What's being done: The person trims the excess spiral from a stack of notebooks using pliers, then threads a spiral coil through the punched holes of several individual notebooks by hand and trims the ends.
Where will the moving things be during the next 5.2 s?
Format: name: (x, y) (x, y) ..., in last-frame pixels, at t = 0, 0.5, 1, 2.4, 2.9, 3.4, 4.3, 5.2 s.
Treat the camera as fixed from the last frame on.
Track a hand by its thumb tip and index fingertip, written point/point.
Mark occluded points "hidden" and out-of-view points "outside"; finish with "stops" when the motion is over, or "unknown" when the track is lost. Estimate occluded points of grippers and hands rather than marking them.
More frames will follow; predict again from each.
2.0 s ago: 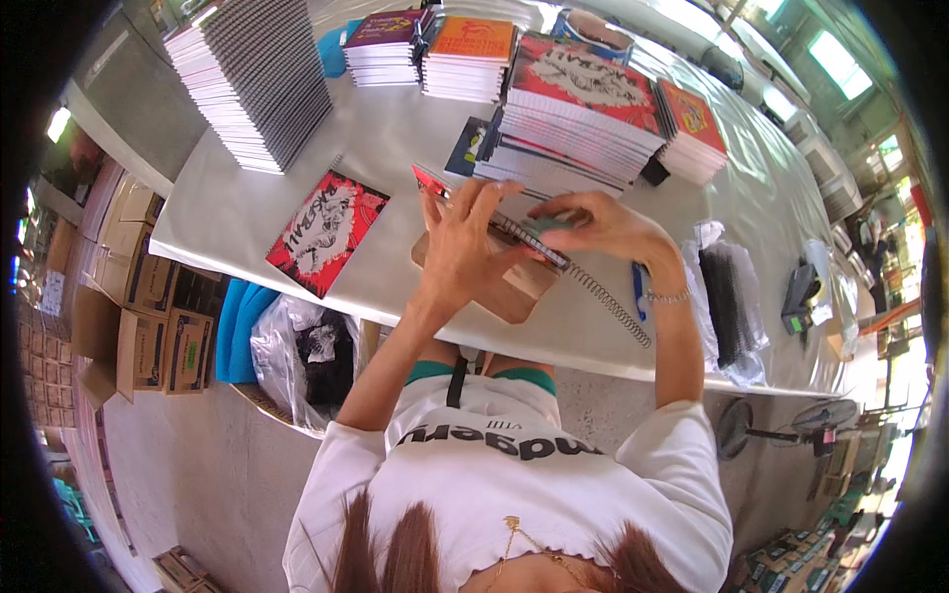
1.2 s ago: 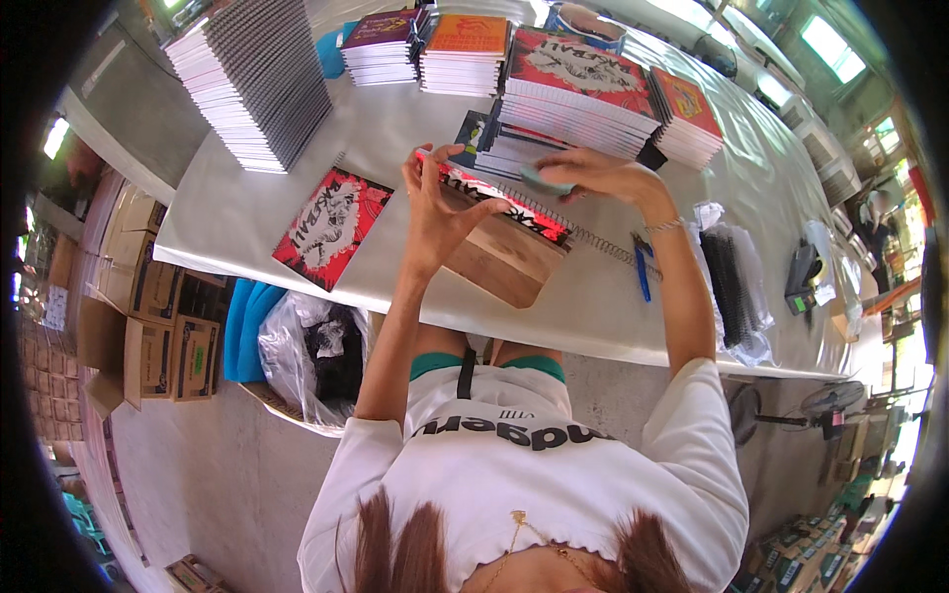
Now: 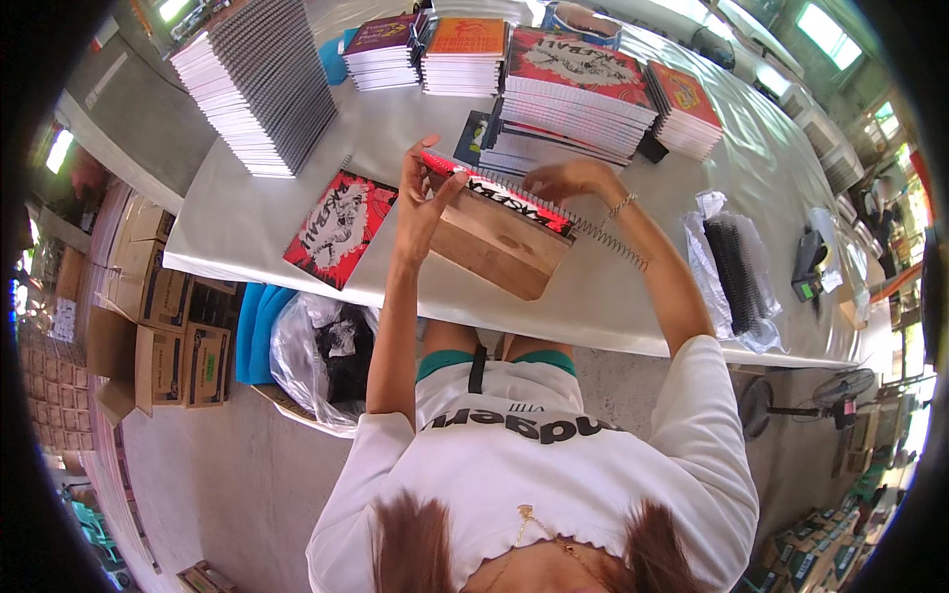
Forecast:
red baseball notebook: (501, 196) (510, 198) (510, 203) (512, 201) (525, 210) (539, 216) (539, 218) (339, 173)
wooden stand: (500, 248) (503, 250) (501, 249) (500, 245) (515, 253) stops
green rubber pad: hidden (530, 175) (507, 159) hidden hidden (565, 199) stops
blue-handled pliers: (648, 251) (648, 251) (648, 251) (648, 251) (648, 251) (657, 249) (462, 253) (646, 261)
black spiral coil: (555, 211) (554, 209) (543, 207) (528, 194) (547, 196) (555, 205) (549, 202) (356, 143)
left hand: (471, 174)/(440, 134) (470, 179)/(451, 146) (459, 175)/(445, 141) (455, 170)/(450, 138) (460, 203)/(451, 193) (470, 205)/(463, 193) (469, 220)/(476, 201) (280, 104)/(296, 93)
right hand: (529, 195)/(525, 188) (511, 178)/(512, 180) (507, 167)/(498, 169) (478, 158)/(486, 164) (577, 221)/(566, 193) (655, 267)/(675, 250) (472, 268)/(475, 236) (645, 262)/(652, 244)

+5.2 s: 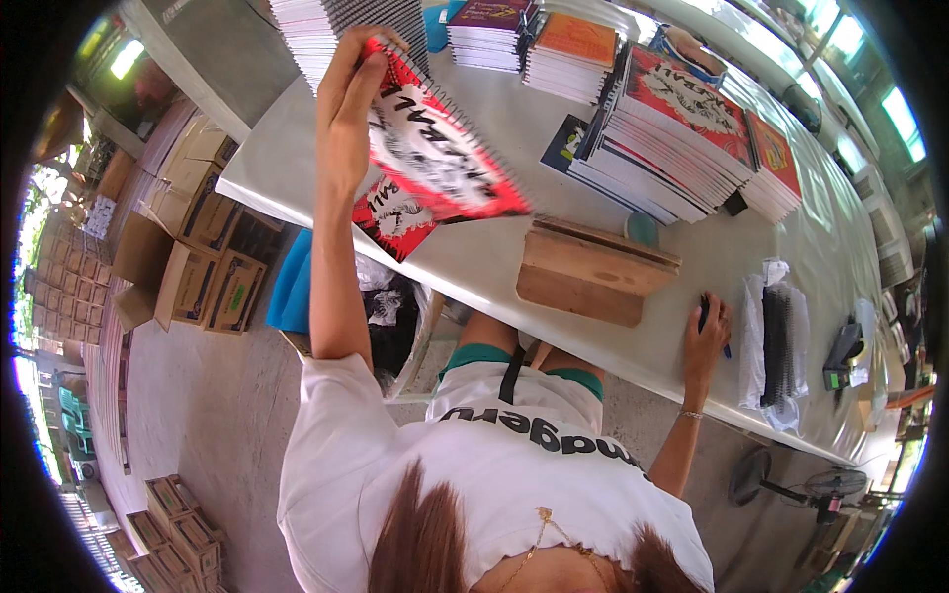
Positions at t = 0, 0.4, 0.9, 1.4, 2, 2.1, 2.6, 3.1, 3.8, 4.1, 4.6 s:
red baseball notebook: (433, 148) (427, 184) (419, 197) stops
red baseball notebook: (688, 101) (688, 101) (688, 101) (688, 101) (708, 108) (723, 119) (718, 250) (571, 224) (588, 224) (607, 228) (581, 218)
black spiral coil: (461, 123) (439, 214) (454, 219) (456, 216) (452, 216) (453, 214) (453, 223) stops
black spiral coil: hidden hidden hidden hidden hidden hidden hidden hidden hidden (779, 288) (691, 273)
left hand: (385, 61)/(405, 54) (412, 160)/(432, 151) (415, 261)/(418, 218) (420, 257)/(416, 221) (429, 260)/(422, 211) (440, 257)/(434, 205) (513, 255)/(492, 199) (533, 225)/(520, 180) (548, 210)/(512, 150) (615, 258)/(599, 193) (666, 273)/(647, 240)
right hand: (698, 311)/(710, 294) (700, 312)/(710, 295) (701, 306)/(711, 290) (739, 229)/(742, 218) (746, 139)/(743, 136) (760, 153)/(765, 141) (737, 277)/(758, 259) (714, 293)/(729, 262) (782, 313)/(788, 309) (774, 289)/(778, 276) (680, 276)/(685, 256)

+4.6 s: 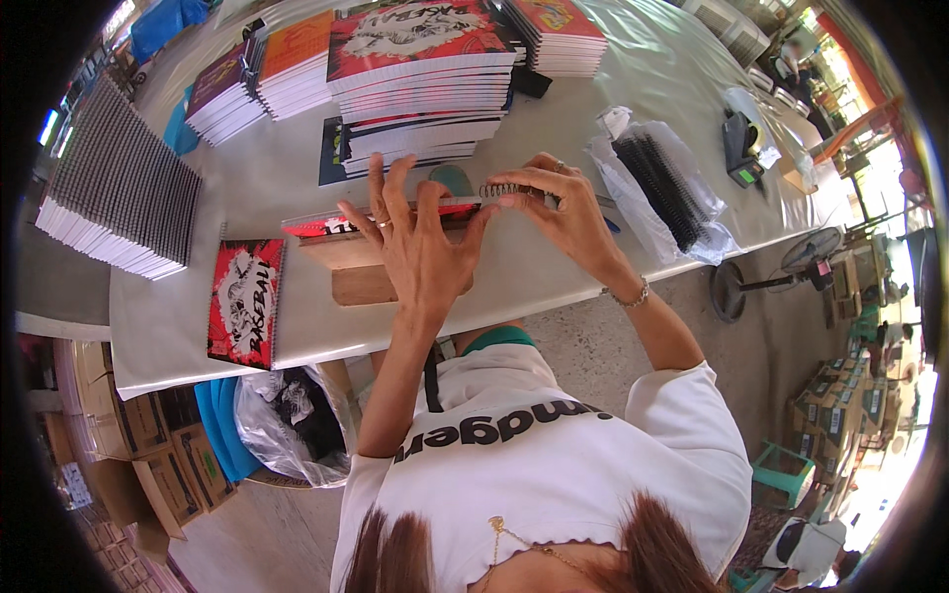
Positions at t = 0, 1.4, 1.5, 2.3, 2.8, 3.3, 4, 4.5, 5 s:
red baseball notebook: (368, 222) (375, 227) (376, 238) (370, 225) (364, 223) (363, 223) (380, 217) (390, 223) (384, 215)
wooden stand: (374, 262) (374, 262) (374, 262) (374, 262) (374, 262) (374, 262) (385, 271) (410, 277) (415, 268)
green rubber pad: (449, 181) (449, 181) (449, 181) (449, 181) (467, 192) (496, 184) (467, 190) (451, 211) (420, 172)
black spiral coil: (512, 191) (511, 207) (504, 218) (506, 226) (522, 228) (547, 209) (513, 217) (504, 240) (480, 200)
left hand: (487, 209)/(444, 194) (479, 225)/(456, 213) (475, 232)/(458, 219) (470, 233)/(471, 212) (479, 233)/(467, 214) (483, 227)/(463, 206) (453, 227)/(411, 212) (441, 233)/(398, 202) (437, 219)/(381, 173)
right hand: (502, 202)/(495, 180) (499, 221)/(491, 205) (500, 230)/(492, 216) (502, 221)/(496, 220) (477, 228)/(439, 186) (539, 173)/(471, 176) (496, 211)/(461, 189) (463, 223)/(439, 192) (431, 196)/(416, 168)

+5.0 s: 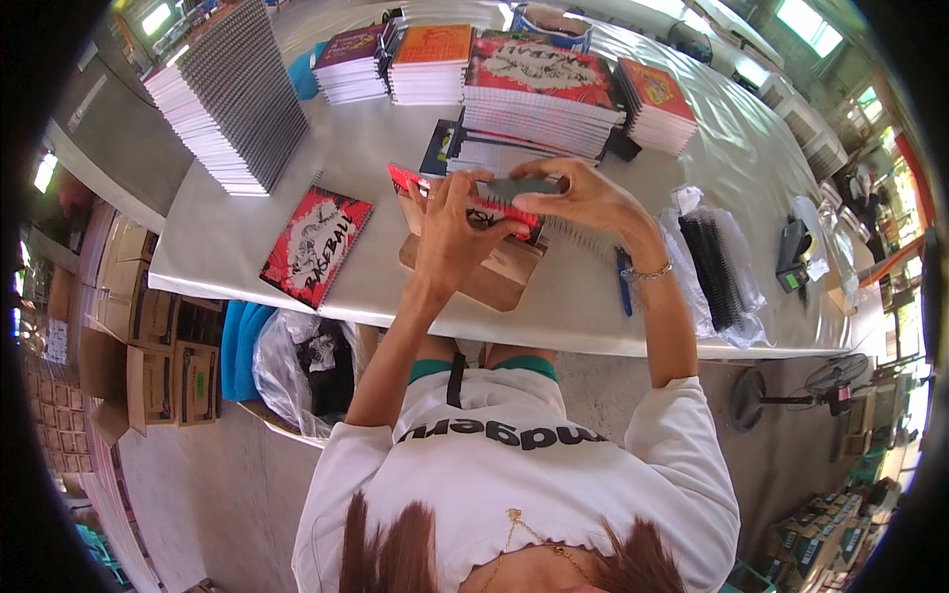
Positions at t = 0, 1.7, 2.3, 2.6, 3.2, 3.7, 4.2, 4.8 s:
red baseball notebook: (477, 212) (470, 206) (474, 207) (474, 209) (474, 210) (475, 209) (474, 210) (499, 220)
green rubber pad: (520, 187) (502, 182) (504, 168) (500, 167) (491, 166) (483, 164) (455, 168) (514, 188)
black spiral coil: (560, 227) (536, 225) (535, 220) (538, 221) (521, 216) (504, 208) (497, 205) (514, 206)
left hand: (519, 232)/(488, 177) (458, 201)/(415, 155) (455, 200)/(416, 159) (442, 191)/(414, 154) (435, 188)/(415, 155) (424, 185)/(409, 151) (424, 183)/(408, 146) (439, 211)/(427, 200)
right hand: (524, 208)/(516, 184) (495, 174)/(488, 175) (509, 147)/(479, 167) (490, 179)/(501, 183) (477, 190)/(492, 186) (461, 174)/(466, 182) (455, 159)/(453, 167) (562, 236)/(560, 198)

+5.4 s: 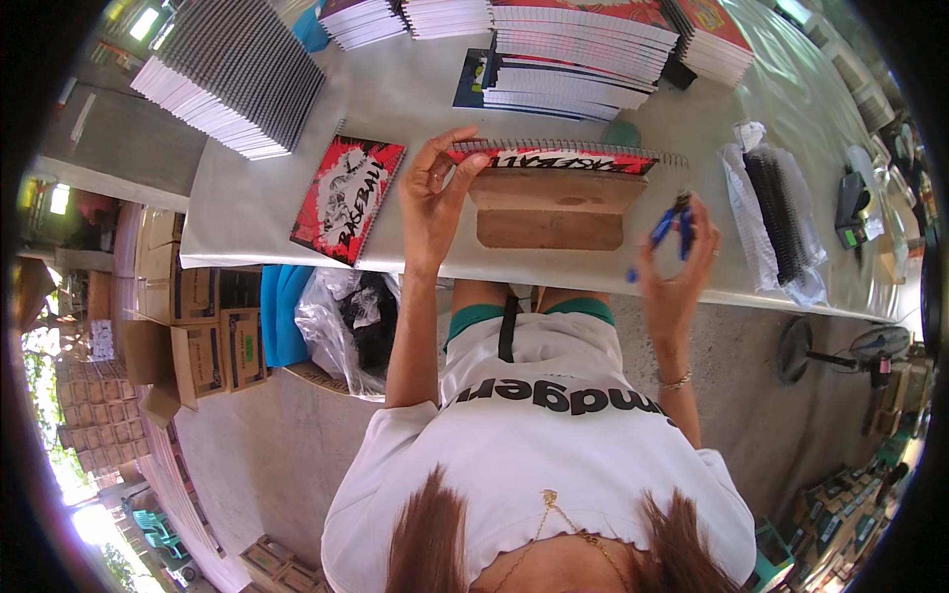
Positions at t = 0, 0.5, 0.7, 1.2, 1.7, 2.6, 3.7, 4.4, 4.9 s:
red baseball notebook: (555, 162) (560, 165) (561, 167) (563, 167) (558, 164) (333, 187) (345, 195) stops
red baseball notebook: (583, 4) (583, 4) (583, 4) (583, 4) (583, 4) (583, 4) outside (694, 133) (536, 169)
blue-handled pliers: (672, 227) (499, 232) (479, 226) (468, 231) (525, 269) (680, 198) (697, 211) stops
black spiral coil: (571, 147) (573, 151) (574, 152) (577, 154) (572, 155) (373, 207) (382, 202) stops
left hand: (480, 159)/(474, 140) (481, 164)/(477, 140) (468, 168)/(472, 146) (468, 172)/(474, 150) (468, 172)/(473, 144) (274, 214)/(274, 209) (290, 225)/(271, 220) (359, 199)/(347, 184) (492, 188)/(462, 144)
right hand: (646, 234)/(680, 196) (480, 217)/(503, 173) (464, 213)/(481, 177) (461, 210)/(484, 183) (533, 222)/(533, 209) (675, 181)/(677, 171) outside/(649, 11) (734, 164)/(747, 150) (655, 205)/(667, 164)

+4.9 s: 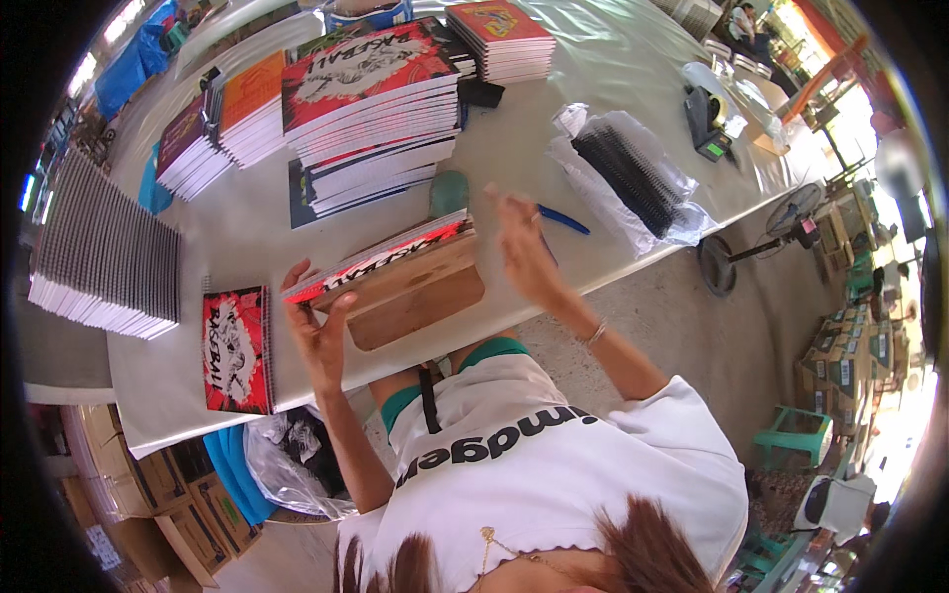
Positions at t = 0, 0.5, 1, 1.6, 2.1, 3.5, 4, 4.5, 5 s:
red baseball notebook: (383, 258) (362, 256) (370, 253) (370, 253) (355, 260) (339, 263) (353, 261) (365, 262) (364, 256)
green rubber pad: (448, 193) (448, 193) (448, 193) (448, 193) (448, 193) (457, 188) (455, 214) (462, 250) (411, 220)
black spiral coil: hidden hidden (628, 132) (511, 199) (486, 214) (514, 239) (485, 237) (506, 270) (476, 254)
left hand: (352, 294)/(311, 264) (312, 283)/(270, 244) (403, 266)/(331, 229) (465, 235)/(423, 222) (454, 235)/(422, 226) (459, 248)/(447, 224) (440, 250)/(394, 244) (433, 263)/(392, 249) (419, 264)/(375, 235)
right hand: (508, 234)/(503, 191) (623, 154)/(624, 144) (626, 131)/(621, 121) (507, 207)/(498, 189) (480, 230)/(475, 209) (479, 185)/(448, 179) (484, 225)/(451, 212) (475, 249)/(439, 227) (439, 254)/(416, 227)

